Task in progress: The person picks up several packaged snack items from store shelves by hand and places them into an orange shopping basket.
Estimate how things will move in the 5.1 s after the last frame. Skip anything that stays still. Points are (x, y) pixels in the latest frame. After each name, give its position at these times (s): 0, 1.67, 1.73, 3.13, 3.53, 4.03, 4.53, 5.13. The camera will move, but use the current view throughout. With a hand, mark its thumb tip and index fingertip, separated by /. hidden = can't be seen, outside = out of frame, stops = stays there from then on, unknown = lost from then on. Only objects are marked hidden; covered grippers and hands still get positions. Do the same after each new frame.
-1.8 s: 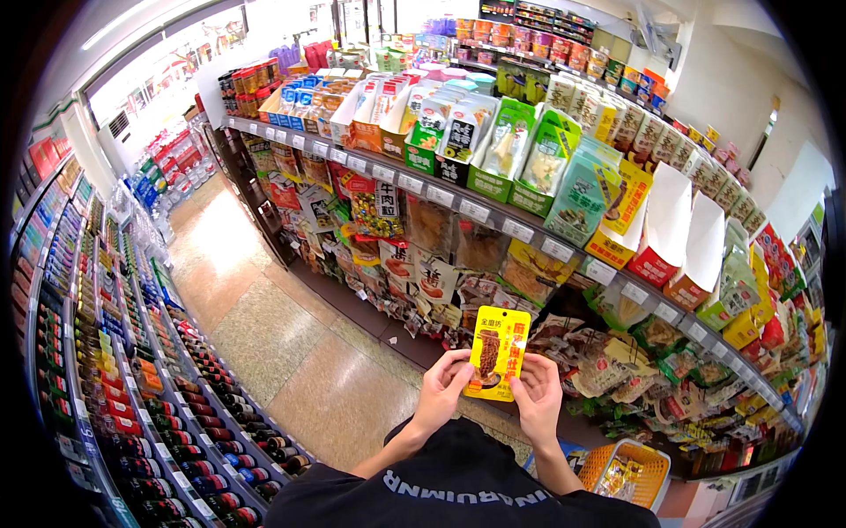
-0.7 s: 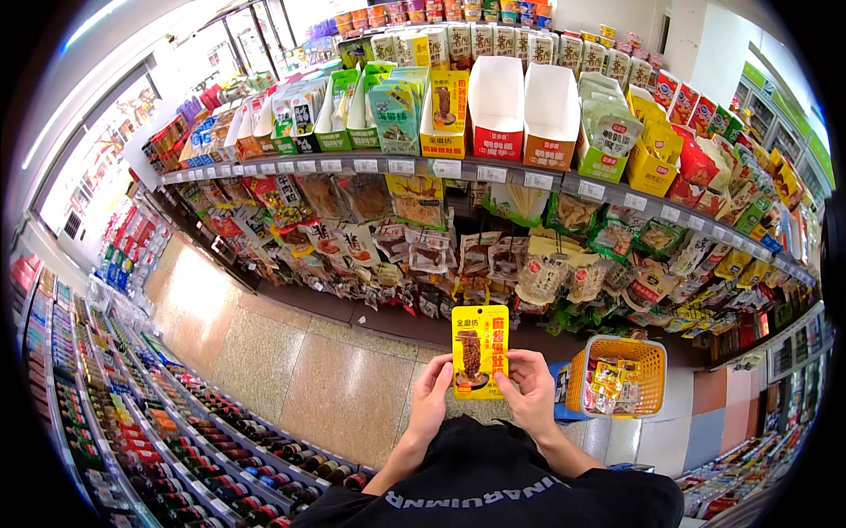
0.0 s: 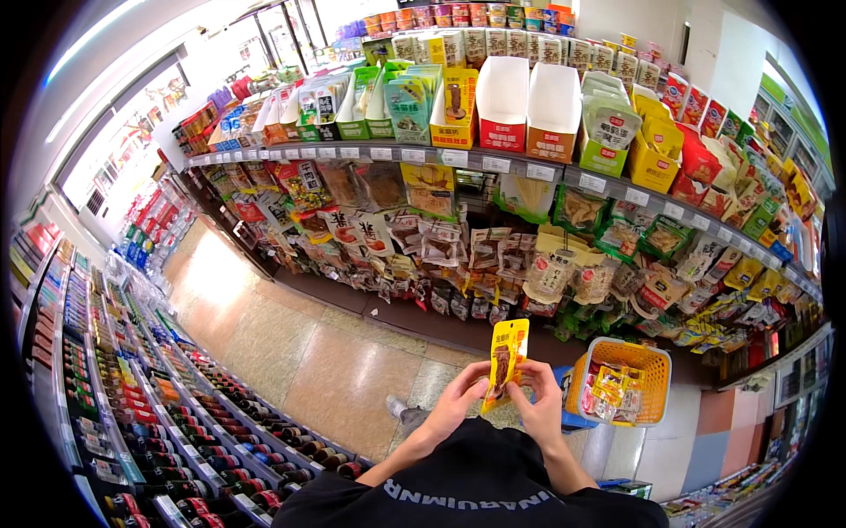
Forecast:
yellow snack packet: (505, 363) (487, 364) (487, 364) (491, 366) (490, 367) (486, 377) (496, 387) (559, 398)
left hand: (484, 380)/(494, 366) (452, 371)/(454, 360) (451, 372)/(453, 360) (451, 378)/(457, 365) (464, 384)/(469, 365) (480, 398)/(476, 376) (488, 400)/(488, 380) (536, 410)/(542, 387)
right hand: (509, 386)/(519, 367) (495, 382)/(501, 365) (495, 383)/(501, 365) (494, 389)/(506, 368) (487, 395)/(497, 369) (497, 401)/(492, 386) (512, 416)/(514, 403) (579, 424)/(585, 413)

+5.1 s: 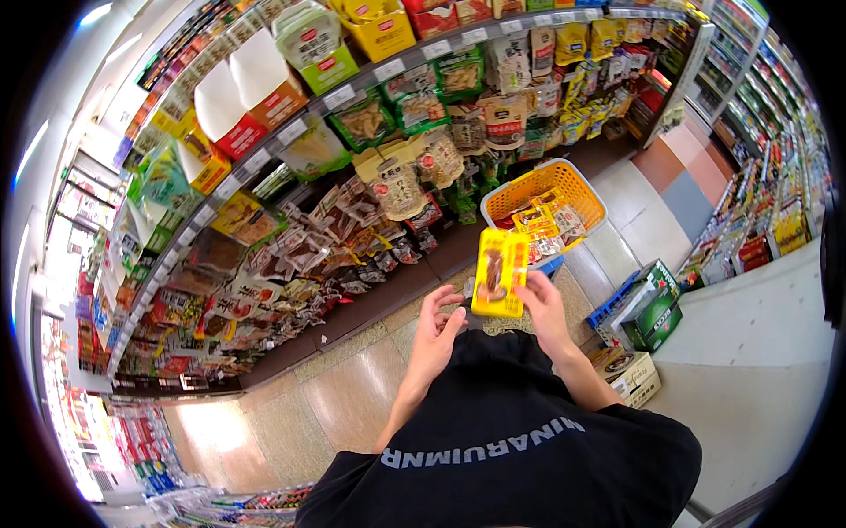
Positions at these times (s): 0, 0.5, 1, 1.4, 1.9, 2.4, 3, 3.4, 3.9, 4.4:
yellow snack packet: (500, 273) (549, 208) (549, 208) (549, 208) hidden hidden hidden hidden hidden hidden
left hand: (463, 311)/(453, 288) (453, 301)/(444, 279) (403, 320)/(399, 306) (375, 331)/(374, 320) (293, 312)/(290, 301) (263, 287)/(263, 275) (248, 283)/(251, 274) (224, 287)/(228, 275) (94, 398)/(74, 367) (96, 410)/(69, 381)
right hand: (518, 287)/(516, 274) (480, 295)/(477, 274) (458, 306)/(444, 300) (420, 307)/(408, 304) (277, 226)/(267, 215) (201, 134)/(194, 116) (205, 125)/(198, 109) (203, 121)/(198, 110) (203, 109)/(203, 104) (199, 101)/(200, 96)

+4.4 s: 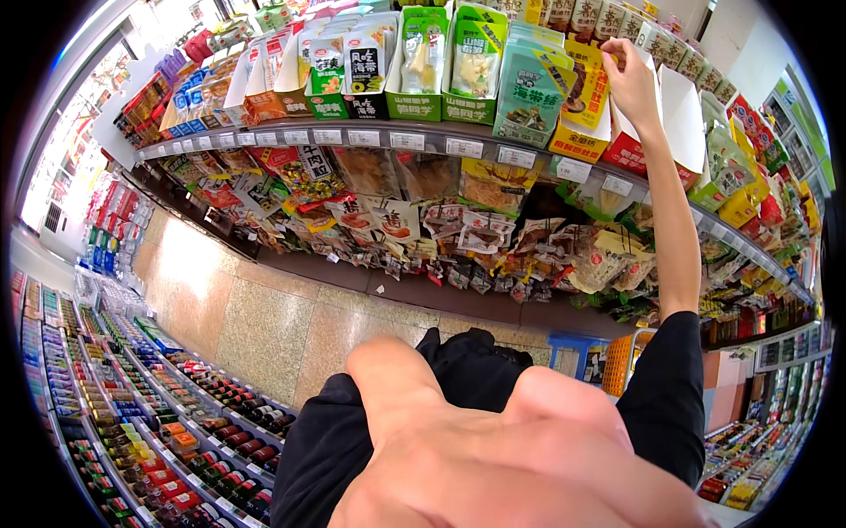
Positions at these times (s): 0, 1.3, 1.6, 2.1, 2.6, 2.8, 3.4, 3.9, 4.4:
yellow snack packet: (586, 84) (475, 303) (502, 311) (565, 352) (571, 379) (563, 378) (539, 377) (529, 375) (513, 372)
right hand: (605, 52)/(606, 46) (497, 290)/(495, 275) (527, 324)/(524, 312) (585, 368)/(585, 355) (588, 399)/(594, 373) (584, 399)/(598, 368) (553, 398)/(564, 378) (532, 404)/(546, 374) (530, 396)/(531, 376)

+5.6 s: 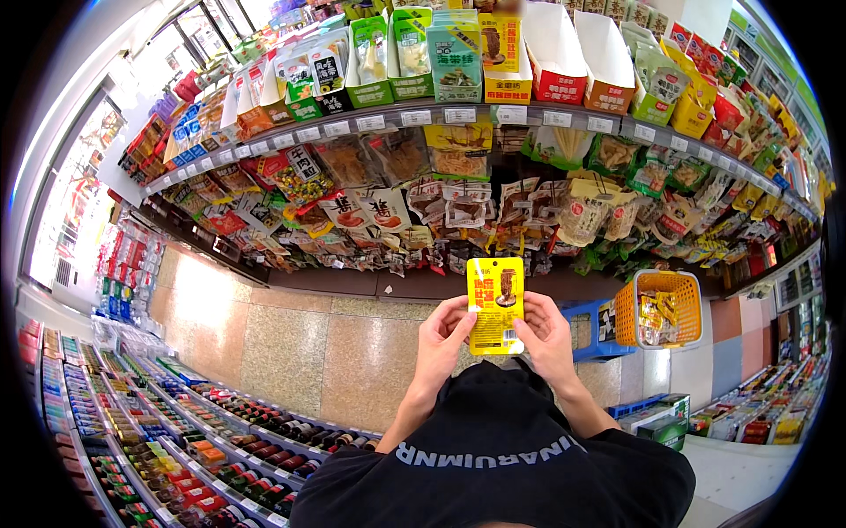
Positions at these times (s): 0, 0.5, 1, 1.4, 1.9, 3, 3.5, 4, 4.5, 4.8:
yellow snack packet: (496, 306) (493, 306) (500, 302) (504, 312) (492, 324) (582, 330) (650, 311) stops
left hand: (473, 315)/(472, 299) (468, 314)/(467, 299) (469, 308)/(474, 296) (483, 318)/(487, 303) (490, 325)/(491, 316) (623, 318)/(623, 308) (654, 311)/(652, 298) (659, 310)/(658, 301) (639, 281)/(637, 270) (608, 268)/(606, 254)
right hand: (515, 322)/(520, 296) (513, 323)/(521, 292) (520, 322)/(524, 297) (520, 326)/(525, 304) (521, 320)/(509, 314) (635, 339)/(638, 329) (682, 341)/(679, 335) (670, 326)/(671, 312) (647, 305)/(642, 289) (628, 276)/(620, 259)

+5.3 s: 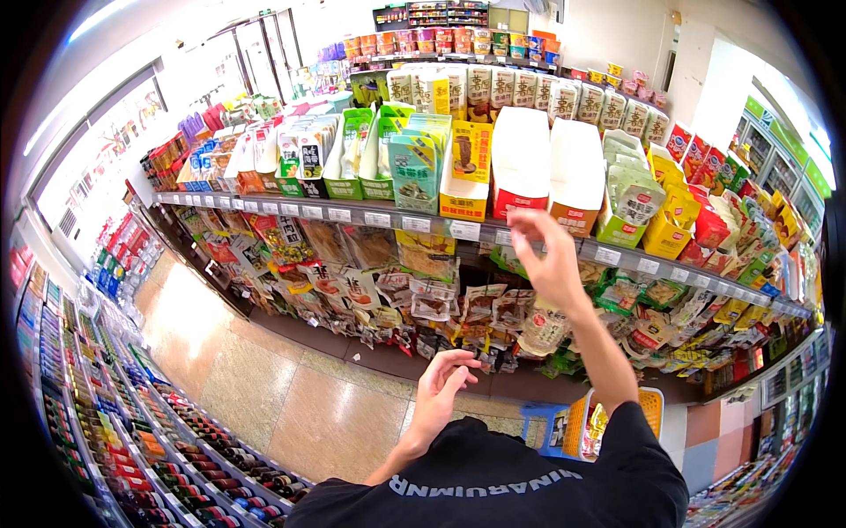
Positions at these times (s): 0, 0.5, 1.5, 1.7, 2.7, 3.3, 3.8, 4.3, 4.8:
yellow snack packet: (471, 150) (471, 150) (478, 139) (476, 206) (425, 336) (432, 354) (459, 383) (484, 431) (491, 451)
left hand: (464, 370)/(470, 355) (428, 358)/(437, 348) (415, 365)/(427, 353) (413, 363)/(425, 351) (398, 343)/(405, 336) (407, 360)/(411, 355) (430, 389)/(435, 383) (457, 441)/(462, 426) (493, 463)/(492, 450)
right hand: (518, 236)/(514, 217) (486, 144)/(488, 118) (517, 116)/(522, 114) (515, 167)/(516, 164) (446, 351)/(454, 336) (451, 370)/(463, 351) (474, 405)/(491, 382) (496, 448)/(513, 427) (501, 467)/(502, 455)

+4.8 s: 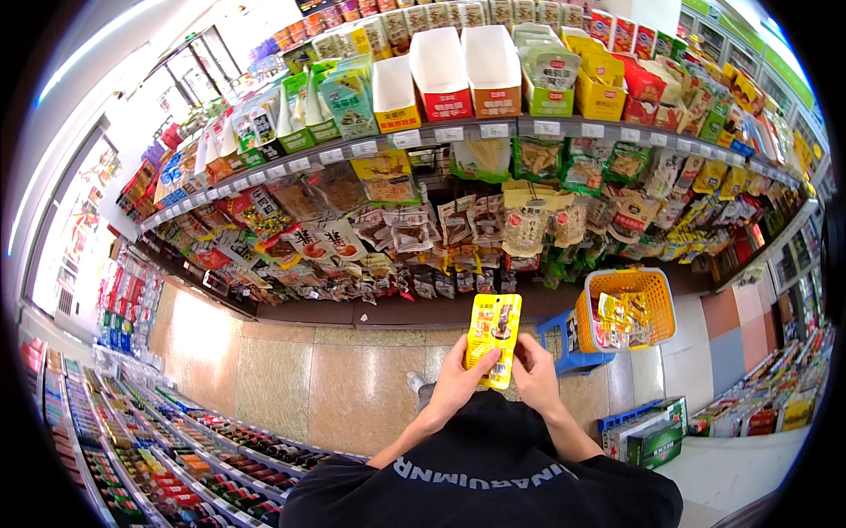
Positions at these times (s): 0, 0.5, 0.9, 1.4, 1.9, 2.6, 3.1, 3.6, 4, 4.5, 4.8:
yellow snack packet: (492, 341) (510, 334) (509, 335) (509, 339) (514, 338) (514, 337) (496, 350) (518, 357) (547, 357) (614, 330) (636, 308)
right hand: (506, 355)/(504, 343) (531, 349)/(532, 335) (531, 350)/(532, 337) (532, 352)/(533, 338) (536, 352)/(541, 334) (527, 351)/(538, 334) (509, 370)/(510, 347) (522, 378)/(519, 360) (554, 373)/(552, 365) (608, 360)/(613, 350) (622, 347)/(624, 347)

